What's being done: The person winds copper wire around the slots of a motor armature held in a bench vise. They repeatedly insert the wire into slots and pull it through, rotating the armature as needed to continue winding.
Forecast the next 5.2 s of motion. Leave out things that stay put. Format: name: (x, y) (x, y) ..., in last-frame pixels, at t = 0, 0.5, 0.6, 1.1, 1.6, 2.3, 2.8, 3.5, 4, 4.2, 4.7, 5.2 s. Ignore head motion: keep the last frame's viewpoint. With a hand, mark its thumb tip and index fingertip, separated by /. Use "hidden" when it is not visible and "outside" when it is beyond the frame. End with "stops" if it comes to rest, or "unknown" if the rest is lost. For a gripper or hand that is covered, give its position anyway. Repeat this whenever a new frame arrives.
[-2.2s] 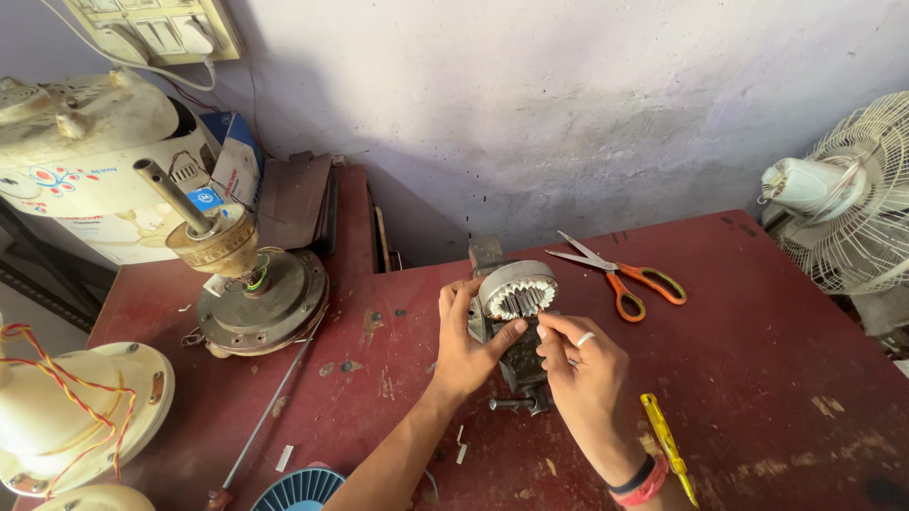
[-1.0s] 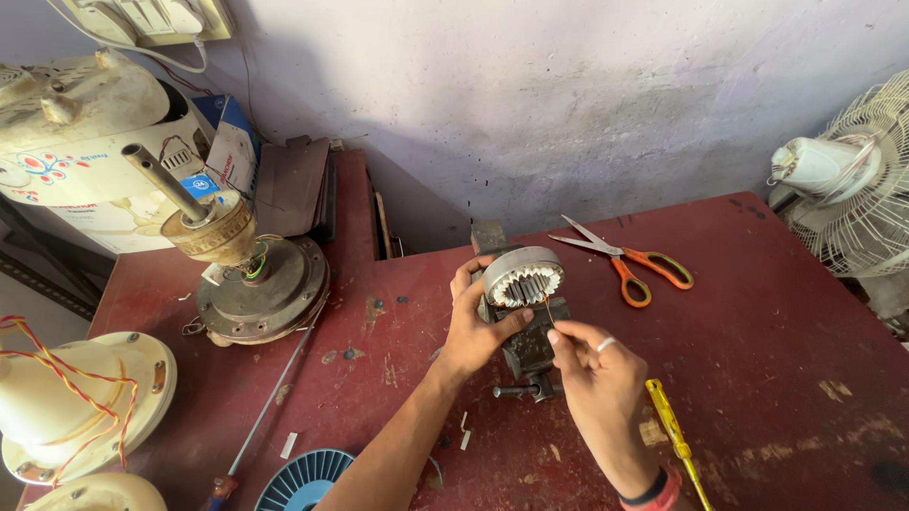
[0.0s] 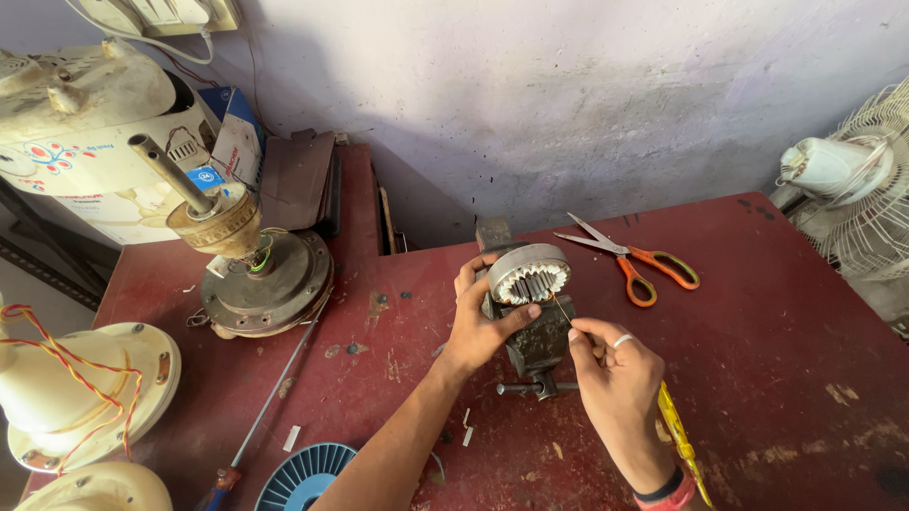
thin copper wire: (561, 308) (563, 319) (563, 320) (567, 326) (565, 326) (566, 343) (584, 393) (553, 304) (550, 300) (551, 304) (563, 357) hidden
left hand: (540, 314)/(525, 275) (538, 314)/(524, 276) (537, 312)/(525, 275) (537, 311)/(524, 278) (537, 311)/(524, 276) (537, 312)/(526, 280) (536, 313)/(526, 283) (532, 308)/(495, 245) (534, 303)/(512, 269) stops
right hand: (574, 335)/(575, 321) (578, 356)/(579, 343) (577, 360)/(578, 346) (585, 376)/(586, 360) (576, 373)/(579, 355) (585, 399)/(586, 383) outside (638, 413)/(648, 394) (552, 311)/(559, 304) (552, 321)/(561, 310) (584, 434)/(584, 430) outside

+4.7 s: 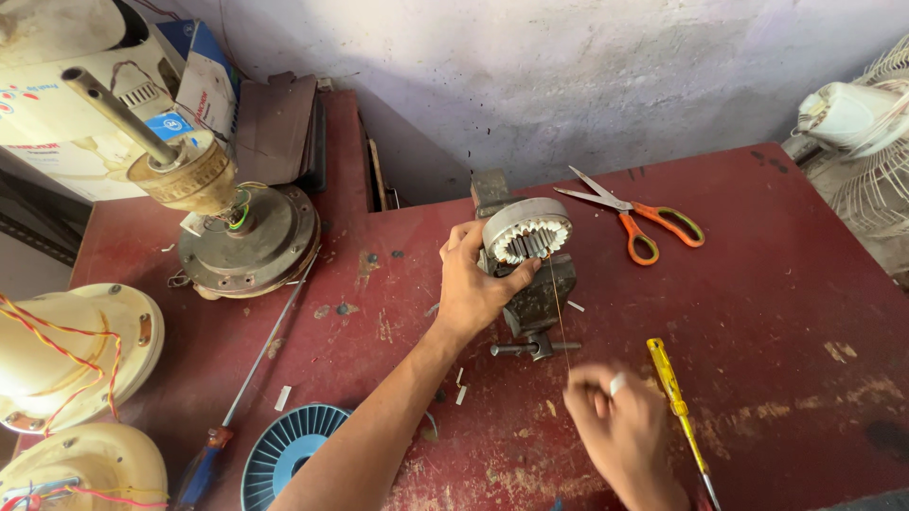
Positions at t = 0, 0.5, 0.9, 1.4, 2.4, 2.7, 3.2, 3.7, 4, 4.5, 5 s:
thin copper wire: (560, 315) hidden hidden hidden (554, 290) (541, 262) (537, 246) (584, 289) (579, 293) (563, 322) (570, 333)
left hand: (536, 269)/(510, 225) (530, 268)/(504, 222) (515, 263)/(468, 230) (491, 274)/(490, 259) (544, 309)/(556, 287) (538, 286)/(517, 269) (530, 264)/(483, 254) (529, 267)/(489, 214) (544, 274)/(494, 207) (550, 269)/(500, 214) (559, 271)/(503, 215)
right hand: (578, 390)/(578, 386) (639, 495)/(648, 474) (536, 339)/(557, 305) (533, 268)/(536, 268) (566, 311)/(571, 302) (557, 262)/(564, 252) (542, 256)/(549, 244) (601, 308)/(605, 298) (603, 338)/(606, 328) (574, 374)/(575, 360) (577, 378)/(582, 366)

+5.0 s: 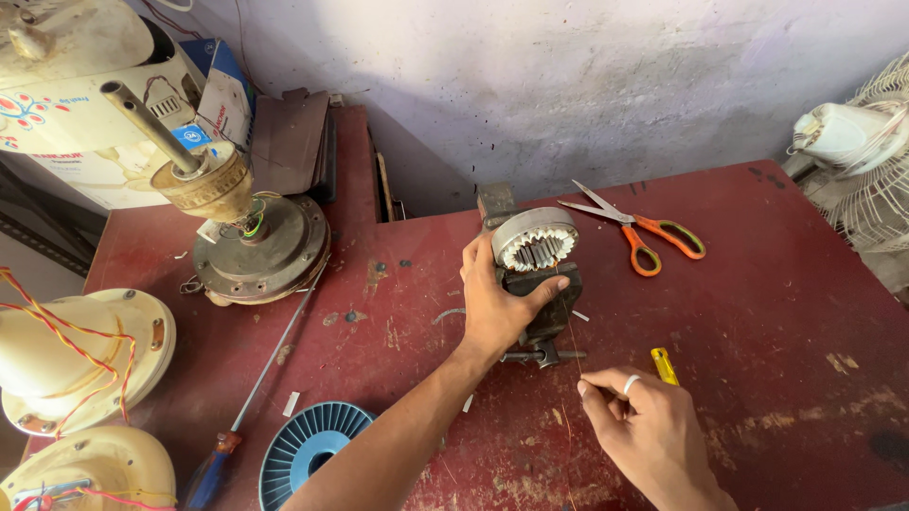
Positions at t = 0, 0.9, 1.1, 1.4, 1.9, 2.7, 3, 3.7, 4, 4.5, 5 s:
thin copper wire: (574, 343) (564, 262) (559, 265) (555, 261) (551, 258) hidden hidden (551, 275) (551, 272) (567, 279) (566, 285)
left hand: (564, 282)/(508, 227) (538, 281)/(508, 228) (555, 286)/(514, 236) (552, 283)/(512, 235) (537, 283)/(508, 233) (532, 288)/(519, 233) (531, 283)/(521, 240) (545, 283)/(527, 242) stops
right hand: (582, 388)/(586, 376) (571, 268)/(573, 260) (570, 270)/(568, 261) (565, 264)/(564, 257) (560, 262)/(562, 253) (533, 250)/(539, 240) (529, 262)/(542, 246) (557, 288)/(566, 278) (559, 283)/(566, 273) (578, 300)/(581, 290) (579, 323)/(584, 310)

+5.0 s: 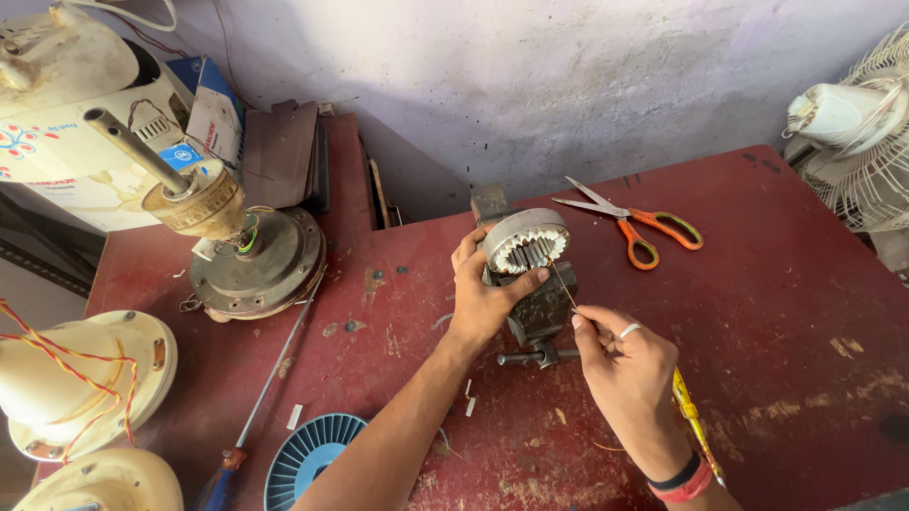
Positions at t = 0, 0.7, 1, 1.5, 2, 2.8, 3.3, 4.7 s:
grey slotted motor stator ring: (525, 241) (528, 244) (528, 247) (522, 243) (519, 240) (517, 240) (517, 241) (512, 258)
thin copper wire: (562, 284) (577, 327) (577, 327) (577, 327) (552, 272) (561, 284) (563, 299) (559, 308)
left hand: (547, 279)/(522, 244) (542, 282)/(524, 245) (544, 284)/(525, 249) (538, 282)/(518, 241) (537, 278)/(519, 245) (537, 279)/(517, 242) (538, 280)/(515, 240) (530, 295)/(513, 256)
right hand: (578, 320)/(583, 307) (549, 268)/(546, 215) (551, 273)/(552, 232) (548, 267)/(553, 229) (559, 280)/(565, 264) (571, 308)/(571, 308) (575, 331)/(575, 331) (541, 281)/(547, 232)

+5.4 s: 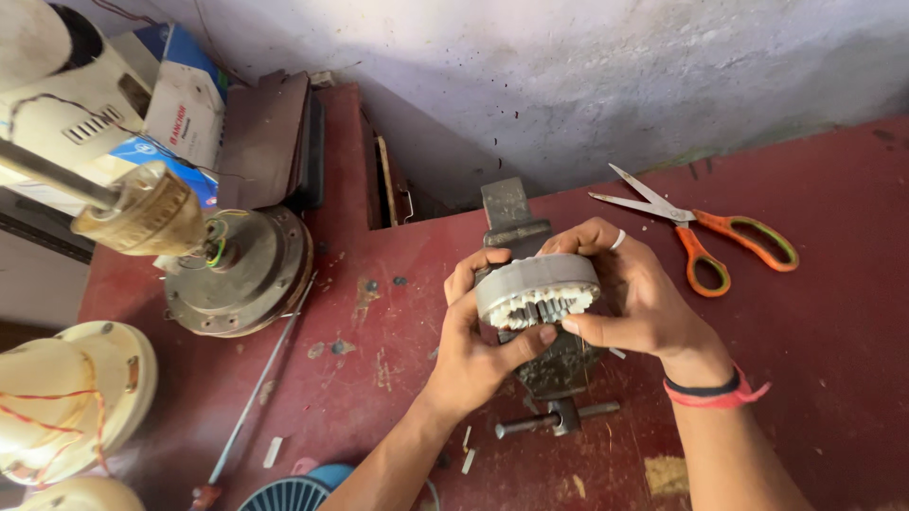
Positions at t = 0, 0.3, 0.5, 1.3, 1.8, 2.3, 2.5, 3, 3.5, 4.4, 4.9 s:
grey slotted motor stator ring: (537, 292) (530, 274) (521, 252) (484, 155) (496, 160) (498, 159) (497, 162) (508, 154) stops
thin copper wire: (584, 366) (584, 366) (584, 366) (584, 366) (569, 309) (557, 266) (557, 266) (578, 285) (567, 274) (576, 210) (540, 189)
left hand: (553, 340)/(536, 291) (547, 330)/(519, 261) (543, 310)/(522, 251) (497, 217)/(474, 145) (499, 219)/(488, 141) (528, 211)/(500, 150) (527, 213)/(497, 155) (535, 210)/(506, 152) (542, 215)/(510, 148) (510, 198)/(502, 140) (542, 221)/(508, 151)
right hand: (577, 327)/(561, 259) (573, 310)/(555, 240) (564, 289)/(550, 220) (599, 203)/(598, 147) (542, 284)/(580, 267) (568, 179)/(579, 97) (555, 203)/(533, 120) (559, 287)/(592, 275) (585, 343)/(598, 336) (566, 195)/(576, 189) (541, 199)/(538, 182)

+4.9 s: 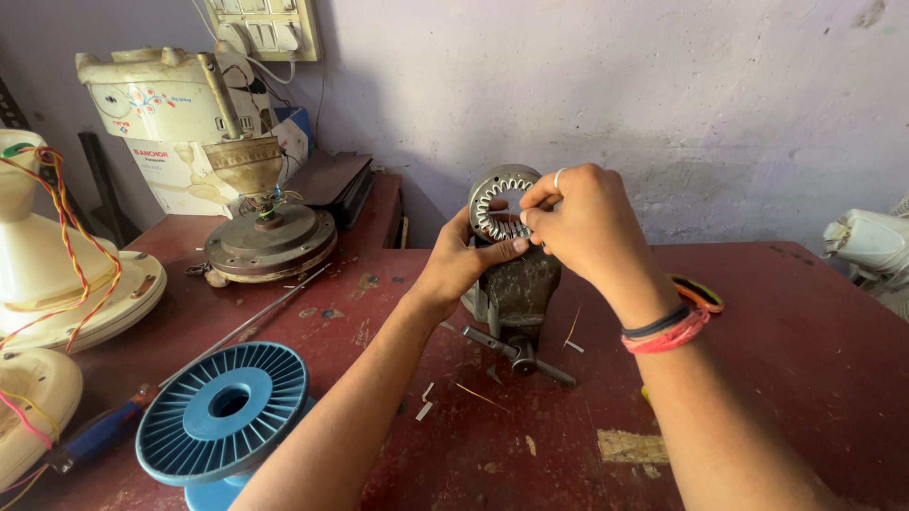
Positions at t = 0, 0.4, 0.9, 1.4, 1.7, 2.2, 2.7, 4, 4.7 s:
grey slotted motor stator ring: (507, 203) (506, 202) (509, 202) (511, 201) (516, 203) (517, 202) (515, 203) (527, 205) (528, 204)
thin copper wire: (525, 224) (522, 223) (519, 232) (527, 232) (605, 336) (575, 329) (566, 330) (571, 298) (567, 306)
left hand: (525, 244)/(506, 206) (519, 239)/(507, 210) (512, 244)/(503, 206) (517, 238)/(508, 208) (521, 238)/(510, 207) (498, 237)/(506, 207) (480, 237)/(508, 213) (498, 236)/(527, 209) (535, 244)/(530, 218)
right hand: (525, 214)/(524, 204) (527, 229)/(524, 213) (527, 236)/(518, 221) (535, 234)/(528, 217) (555, 244)/(553, 235) (536, 229)/(524, 214) (525, 214)/(515, 209) (556, 245)/(565, 243) (556, 248)/(570, 257)

